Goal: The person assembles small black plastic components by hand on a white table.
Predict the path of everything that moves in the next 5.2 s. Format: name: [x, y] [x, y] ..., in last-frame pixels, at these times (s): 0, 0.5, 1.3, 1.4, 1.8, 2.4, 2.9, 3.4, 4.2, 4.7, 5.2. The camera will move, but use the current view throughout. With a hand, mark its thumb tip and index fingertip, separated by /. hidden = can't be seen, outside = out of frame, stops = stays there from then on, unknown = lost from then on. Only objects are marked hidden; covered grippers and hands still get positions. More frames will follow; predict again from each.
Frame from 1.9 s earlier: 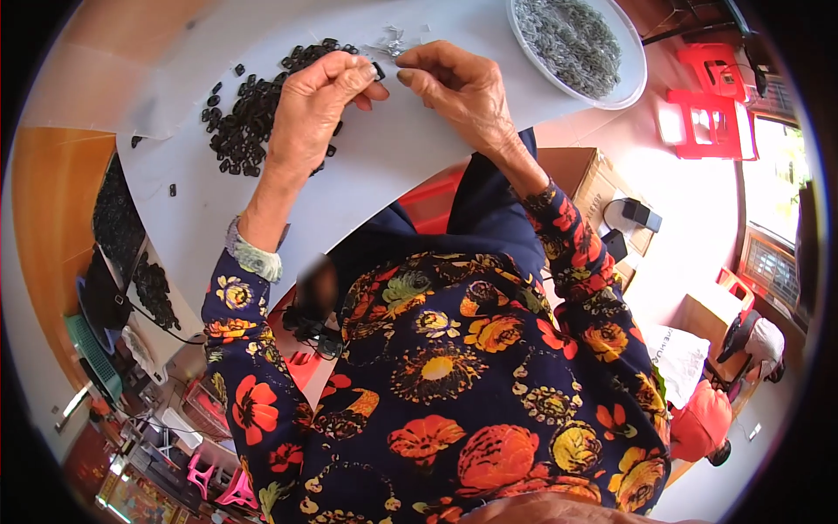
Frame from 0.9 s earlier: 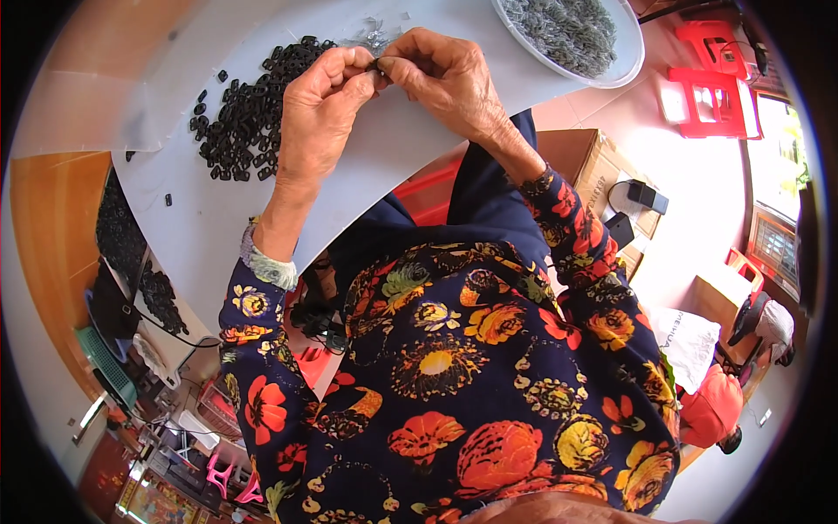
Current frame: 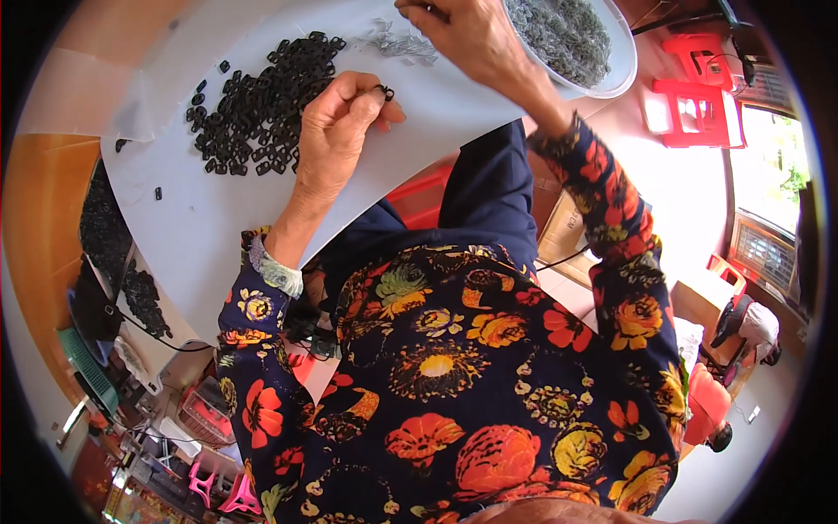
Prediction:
tiny metal spring: hidden hidden hidden hidden hidden [412, 63] [396, 76] [395, 79] [385, 72] hidden hidden
left hand: [377, 92]/[387, 91] [393, 98]/[399, 97] [389, 96]/[396, 96] [389, 94]/[396, 93] [383, 91]/[390, 91] [383, 86]/[390, 89] [384, 86]/[391, 87] [385, 89]/[392, 89] [378, 84]/[387, 82] stops
right hand: [411, 11]/outside [391, 7]/[405, 9] [424, 3]/[429, 3] outside/[427, 0] [416, 4]/[420, 7] [420, 67]/[410, 54] [401, 70]/[390, 54] [400, 77]/[387, 56] [386, 52]/[383, 61] [379, 63]/[381, 72] [378, 61]/[385, 69]

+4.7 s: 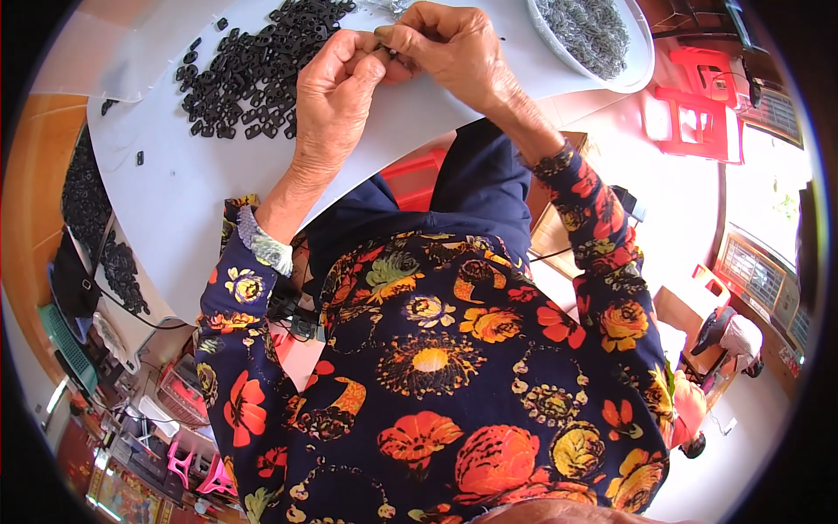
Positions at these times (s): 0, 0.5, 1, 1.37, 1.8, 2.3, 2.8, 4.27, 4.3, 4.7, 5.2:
small black plastic ring piece: [388, 51] [389, 51] [397, 38] [395, 46] [395, 46] [383, 45] [395, 25] [372, 51] [372, 53] [376, 42] [370, 47]
black oval plastic piece: hidden hidden hidden hidden [258, 37] [388, 63] [388, 63] [340, 70] [344, 67] [350, 29] [363, 28]
left hand: [380, 57]/[385, 52] [378, 55]/[391, 48] [362, 41]/[372, 45] [256, 44]/[268, 21] [260, 38]/[260, 30] [332, 13]/[343, 12] [342, 91]/[350, 72] [335, 73]/[350, 71] [336, 66]/[354, 65] [338, 26]/[356, 31] [357, 20]/[358, 44]
right hand: [387, 32]/[388, 42] [387, 29]/[392, 40] [402, 33]/[401, 30] [399, 43]/[397, 38] [399, 42]/[397, 40] [391, 40]/[380, 31] [404, 21]/[394, 16] [389, 44]/[378, 39] [386, 47]/[374, 42] [390, 37]/[375, 31] [388, 44]/[378, 19]

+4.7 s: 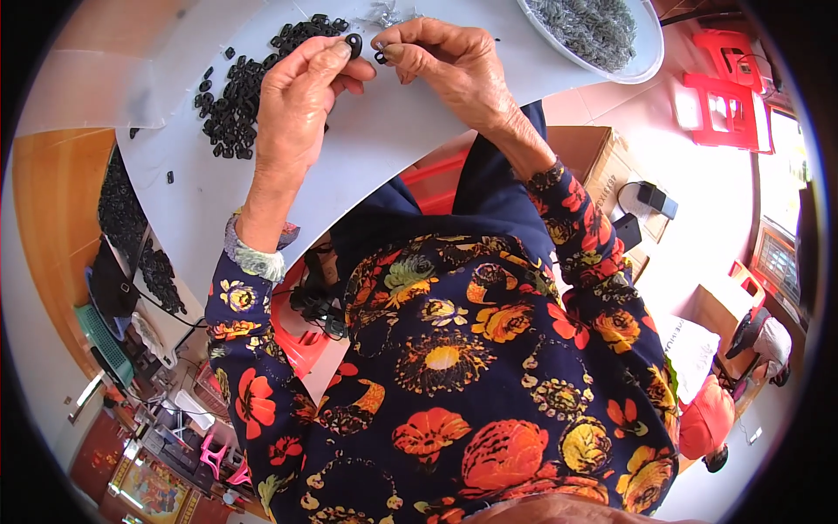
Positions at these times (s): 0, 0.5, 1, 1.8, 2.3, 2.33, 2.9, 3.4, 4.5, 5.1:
black oval plastic piece: [354, 46] [365, 45] [376, 36] [387, 34] [385, 35] [383, 37] [389, 55] [387, 63] [392, 51] hidden
left hand: [341, 46]/[359, 48] [357, 39]/[363, 60] [367, 31]/[364, 50] [383, 30]/[382, 45] [375, 30]/[381, 46] [373, 31]/[379, 46] [375, 45]/[372, 55] [375, 55]/[369, 67] [380, 42]/[374, 59] [373, 52]/[371, 58]
right hand: [391, 50]/[378, 45] [392, 57]/[379, 34] [398, 52]/[384, 23] [402, 43]/[391, 19] [399, 46]/[388, 22] [398, 48]/[387, 24] [382, 82]/[381, 44] [383, 84]/[383, 53] [387, 66]/[387, 44] [386, 53]/[383, 42]

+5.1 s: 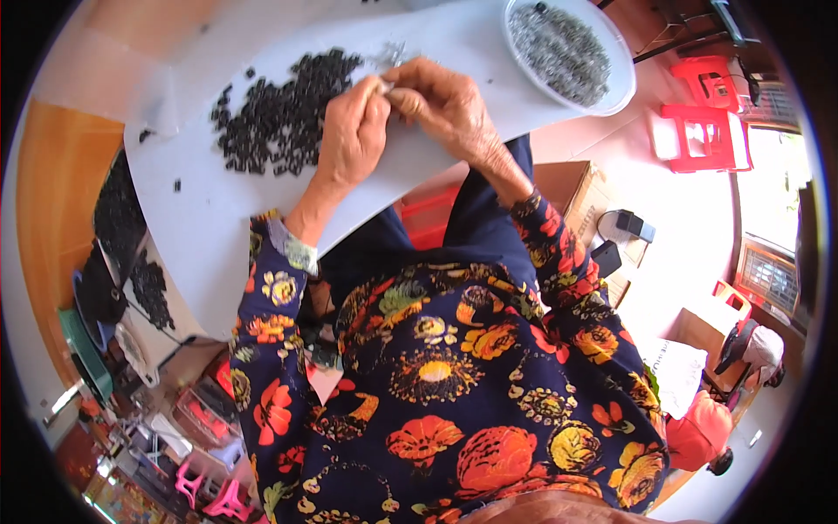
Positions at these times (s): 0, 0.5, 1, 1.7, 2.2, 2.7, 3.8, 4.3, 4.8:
small black plastic ring piece: hidden hidden hidden hidden hidden [299, 70] [408, 120] [419, 124] [406, 116]
left hand: [381, 93]/[378, 98] outside [249, 82]/[250, 80] [301, 94]/[293, 89] [293, 77]/[294, 70] [295, 75]/[295, 74] [401, 123]/[404, 125] [410, 125]/[415, 128] [397, 117]/[403, 120]
right hand: [392, 95]/[389, 84] [412, 86]/[403, 85] [422, 86]/[414, 85] [418, 89]/[411, 86] [412, 89]/[406, 87] [416, 92]/[407, 87] [410, 37]/[413, 35] [403, 41]/[409, 44] [400, 45]/[409, 40]

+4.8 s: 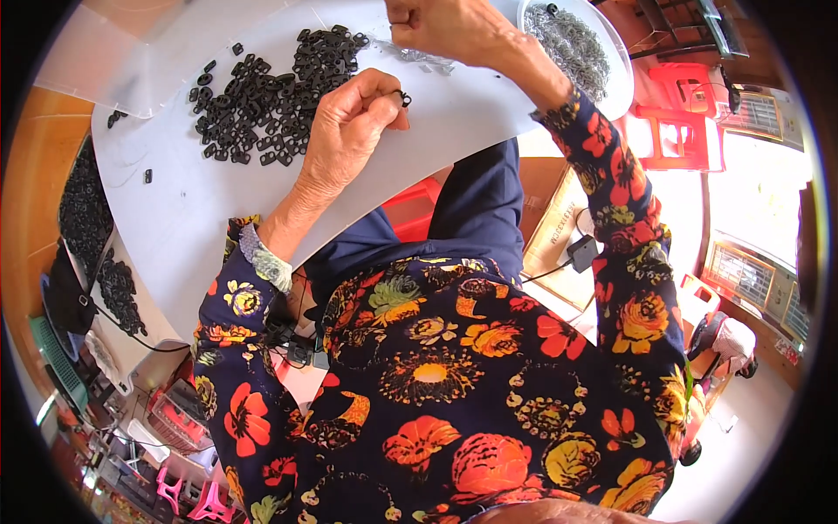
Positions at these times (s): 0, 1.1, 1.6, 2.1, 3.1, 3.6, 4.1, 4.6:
small black plastic ring piece: [403, 98] [405, 97] [399, 94] [402, 96] [392, 88] [393, 84] [392, 76] [398, 73]
left hand: [394, 99]/[400, 103] [397, 99]/[402, 103] [391, 95]/[395, 97] [393, 99]/[394, 103] [386, 94]/[389, 91] [383, 91]/[391, 87] [381, 85]/[387, 82] [269, 78]/[274, 61]
right hand: [403, 23]/[413, 18] [390, 25]/[396, 17] [416, 76]/[406, 69] [413, 84]/[401, 65] [402, 66]/[397, 72] [399, 69]/[395, 73] [396, 79]/[396, 77] [400, 78]/[392, 73]

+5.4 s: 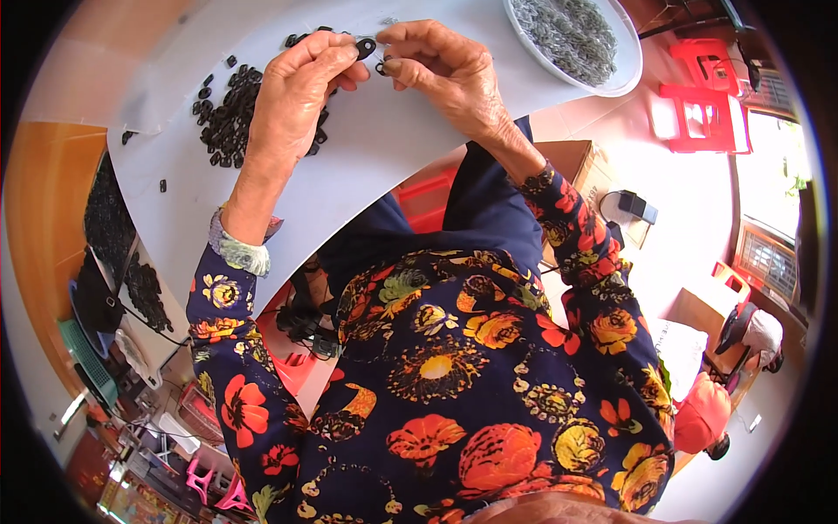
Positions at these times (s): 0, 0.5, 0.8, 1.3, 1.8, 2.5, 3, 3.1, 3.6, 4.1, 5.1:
black oval plastic piece: [364, 48] [375, 71] [371, 58] [361, 49] [370, 43] [386, 43] [380, 51] [380, 57] [378, 74] [381, 78] hidden
left hand: [347, 47]/[360, 46] [360, 61]/[378, 55] [357, 53]/[369, 53] [349, 52]/[358, 40] [353, 43]/[362, 30] [369, 38]/[377, 35] [367, 45]/[367, 62] [368, 50]/[368, 66] [366, 66]/[366, 76] [372, 72]/[372, 79] [374, 67]/[366, 80]
right hand: [394, 66]/[382, 42] [395, 66]/[369, 54] [399, 58]/[381, 44] [398, 61]/[386, 43] [398, 61]/[390, 37] [404, 52]/[396, 28] [387, 70]/[381, 39] [380, 78]/[378, 46] [374, 95]/[374, 62] [379, 96]/[379, 68] [386, 71]/[376, 56]

